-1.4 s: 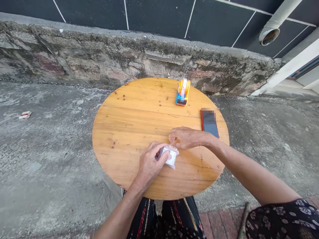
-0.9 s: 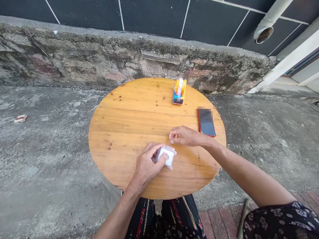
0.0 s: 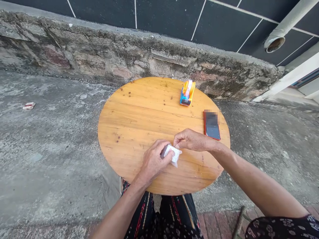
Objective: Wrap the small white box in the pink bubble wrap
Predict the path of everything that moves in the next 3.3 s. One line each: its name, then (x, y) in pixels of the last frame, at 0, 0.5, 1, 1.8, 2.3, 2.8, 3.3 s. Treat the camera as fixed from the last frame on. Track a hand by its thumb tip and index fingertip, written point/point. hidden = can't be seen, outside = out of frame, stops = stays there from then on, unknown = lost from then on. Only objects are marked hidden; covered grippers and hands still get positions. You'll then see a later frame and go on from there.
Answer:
small white box in pink bubble wrap: (172, 155) (172, 155) (170, 154) (171, 154) (171, 154) (174, 146) (174, 147)
left hand: (170, 152)/(171, 144) (170, 152)/(171, 144) (169, 151)/(172, 144) (169, 150)/(172, 144) (170, 150)/(170, 144) (170, 155)/(169, 137) (168, 156)/(168, 135)
right hand: (177, 147)/(178, 150) (179, 146)/(175, 152) (184, 157)/(174, 152) (187, 156)/(173, 147) (177, 169)/(185, 147) (178, 154)/(181, 137) (177, 157)/(182, 138)

